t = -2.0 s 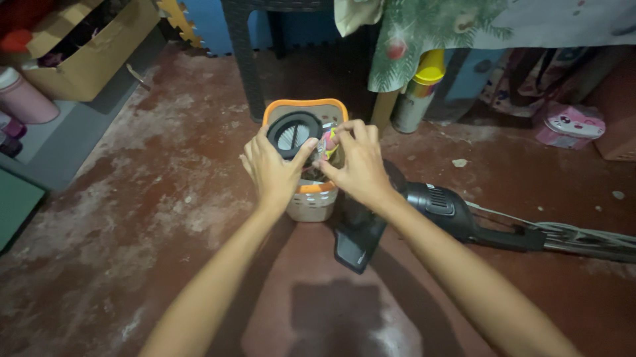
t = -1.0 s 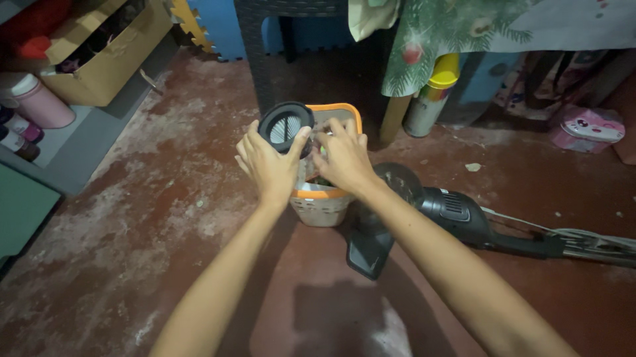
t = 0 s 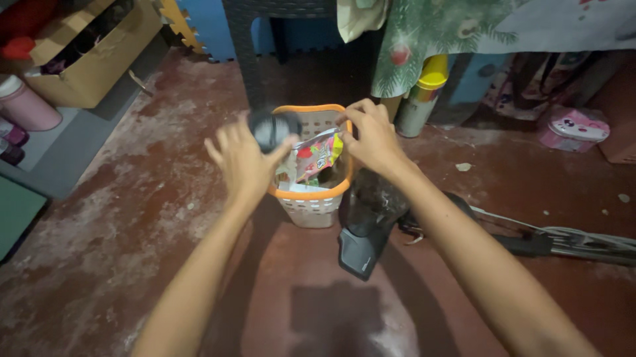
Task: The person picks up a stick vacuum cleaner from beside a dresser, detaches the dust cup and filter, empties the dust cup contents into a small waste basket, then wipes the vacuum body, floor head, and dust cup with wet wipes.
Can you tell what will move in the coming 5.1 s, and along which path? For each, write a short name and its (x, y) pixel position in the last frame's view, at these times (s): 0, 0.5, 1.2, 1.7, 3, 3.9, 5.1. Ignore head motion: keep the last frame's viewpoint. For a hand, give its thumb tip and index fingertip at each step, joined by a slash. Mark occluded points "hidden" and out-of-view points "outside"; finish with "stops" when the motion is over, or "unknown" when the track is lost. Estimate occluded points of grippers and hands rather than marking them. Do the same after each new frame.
round black vacuum filter: (272, 130) (281, 139) (292, 134) (315, 104) (453, 197) (424, 278) (424, 278)
vacuum dust cup with floor head: (370, 213) (370, 213) (370, 213) (370, 213) (370, 213) (370, 213) (358, 173)
left hand: (303, 136)/(244, 105) (294, 125)/(263, 123) (304, 147)/(255, 114) (276, 170)/(255, 140) (404, 217)/(410, 186) (396, 273)/(378, 245) (375, 172)/(330, 147)
right hand: (342, 136)/(339, 124) (324, 132)/(316, 113) (314, 148)/(312, 139) (342, 116)/(346, 107) (482, 201)/(474, 201) (449, 240)/(448, 237) (373, 232)/(401, 161)

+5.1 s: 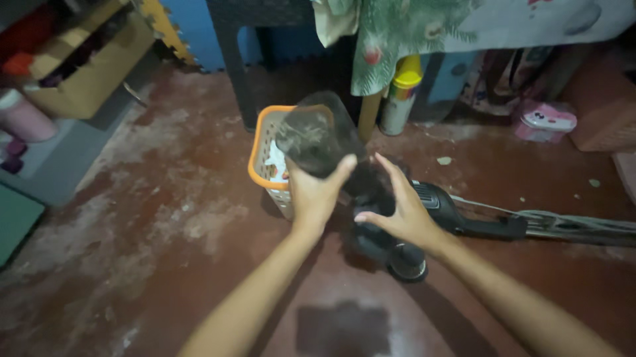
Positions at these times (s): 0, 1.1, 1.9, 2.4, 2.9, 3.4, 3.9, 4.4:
vacuum dust cup with floor head: (338, 164) (367, 98) (373, 90) (359, 103) (361, 92) (359, 89) (359, 79) (356, 68)
left hand: (352, 161)/(312, 141) (273, 169)/(267, 149) (295, 148)/(283, 150) (271, 140)/(268, 134) (314, 134)/(274, 91) (316, 153)/(277, 102) (317, 147)/(274, 97) (309, 130)/(269, 81)
right hand: (355, 219)/(377, 151) (377, 118)/(328, 92) (380, 94)/(333, 78) (365, 103)/(321, 98) (378, 104)/(333, 79) (369, 104)/(324, 78) (364, 86)/(325, 73) (362, 75)/(327, 57)

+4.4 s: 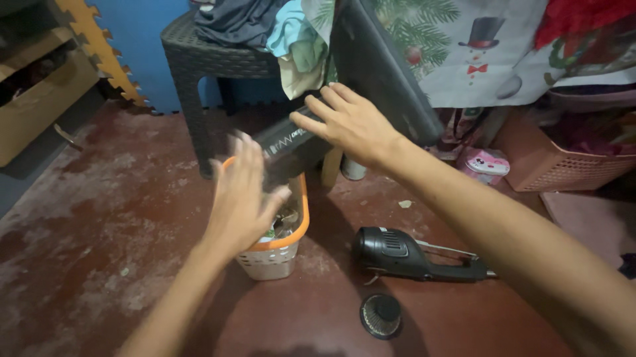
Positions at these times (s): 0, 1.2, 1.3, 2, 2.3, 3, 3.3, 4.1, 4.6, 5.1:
vacuum dust cup with floor head: (326, 124) (339, 149) (337, 146) (349, 152) (354, 143) (358, 154) (367, 176) (412, 228) (461, 230) (476, 287)
left hand: (279, 183)/(236, 135) (232, 220)/(200, 190) (235, 223)/(198, 201) (236, 228)/(198, 202) (234, 231)/(194, 205) (231, 222)/(199, 196) (236, 219)/(209, 218) (403, 270)/(372, 195) (474, 276)/(436, 188) (470, 324)/(462, 244)
right hand: (330, 130)/(296, 112) (341, 158)/(308, 139) (343, 150)/(311, 129) (359, 162)/(323, 139) (364, 157)/(338, 122) (365, 173)/(342, 134) (377, 206)/(384, 151) (383, 241)/(396, 198) (432, 265)/(437, 231) (457, 311)/(487, 281)

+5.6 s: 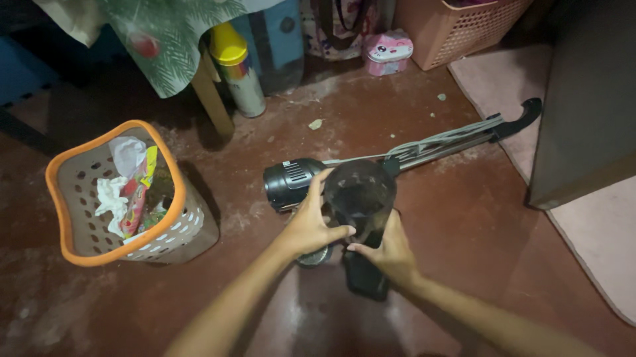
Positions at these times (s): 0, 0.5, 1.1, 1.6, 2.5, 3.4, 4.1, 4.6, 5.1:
vacuum dust cup with floor head: (360, 210) (345, 188) (355, 194) stops
green wet wipes pack: hidden hidden hidden hidden hidden (208, 234) (209, 294) (187, 325) hidden
left hand: (358, 236)/(333, 167) (346, 194)/(305, 140) (375, 183)/(369, 125) outside outside (238, 226)/(249, 221) (230, 283)/(233, 270) (202, 291)/(207, 272) outside
right hand: (351, 246)/(376, 203) (349, 239)/(370, 200) (387, 181)/(413, 144) outside outside (268, 268)/(263, 212) (261, 278)/(256, 257) (244, 292)/(224, 249) outside

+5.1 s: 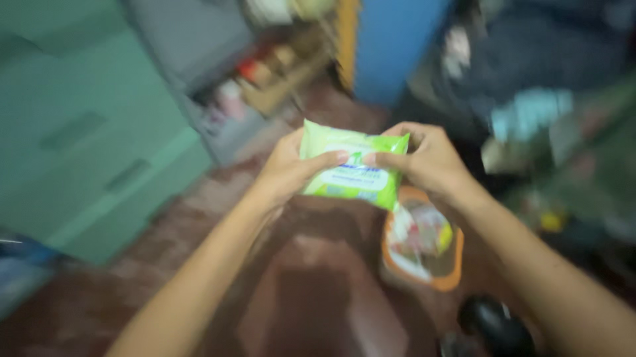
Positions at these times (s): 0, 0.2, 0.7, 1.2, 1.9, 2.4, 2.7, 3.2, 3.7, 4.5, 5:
green wet wipes pack: (352, 167) outside outside hidden outside (375, 307) (364, 310) (342, 325) (338, 320) (341, 323) (344, 328)
blue and yellow wet wipes pack with flip lid: hidden hidden hidden outside outside (439, 307) (419, 300) (398, 328) (384, 342) (389, 341) (396, 340)
left hand: (344, 154)/(339, 137) outside unknown
right hand: (370, 158)/(375, 149) outside outside outside outside (443, 317)/(437, 296) (423, 313)/(415, 295) (385, 349)/(381, 323) outside/(397, 323) outside/(400, 352) (404, 352)/(414, 349)

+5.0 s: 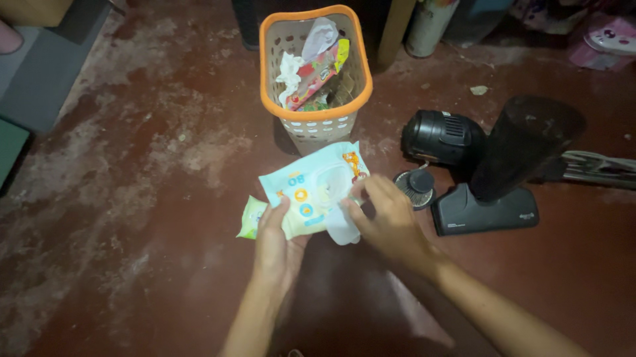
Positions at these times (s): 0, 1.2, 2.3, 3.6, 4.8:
blue and yellow wet wipes pack with flip lid: (316, 190) (315, 203) (323, 221) (341, 227) (342, 234)
white wet wipe: hidden hidden hidden (348, 220) (473, 200)
left hand: (284, 200)/(295, 187) (280, 191)/(293, 183) (328, 229)/(322, 198) (337, 223)/(332, 220) (443, 162)/(434, 148)
right hand: (346, 206)/(356, 197) (343, 201)/(344, 193) (333, 224)/(339, 214) (355, 220)/(353, 210) (520, 202)/(520, 206)

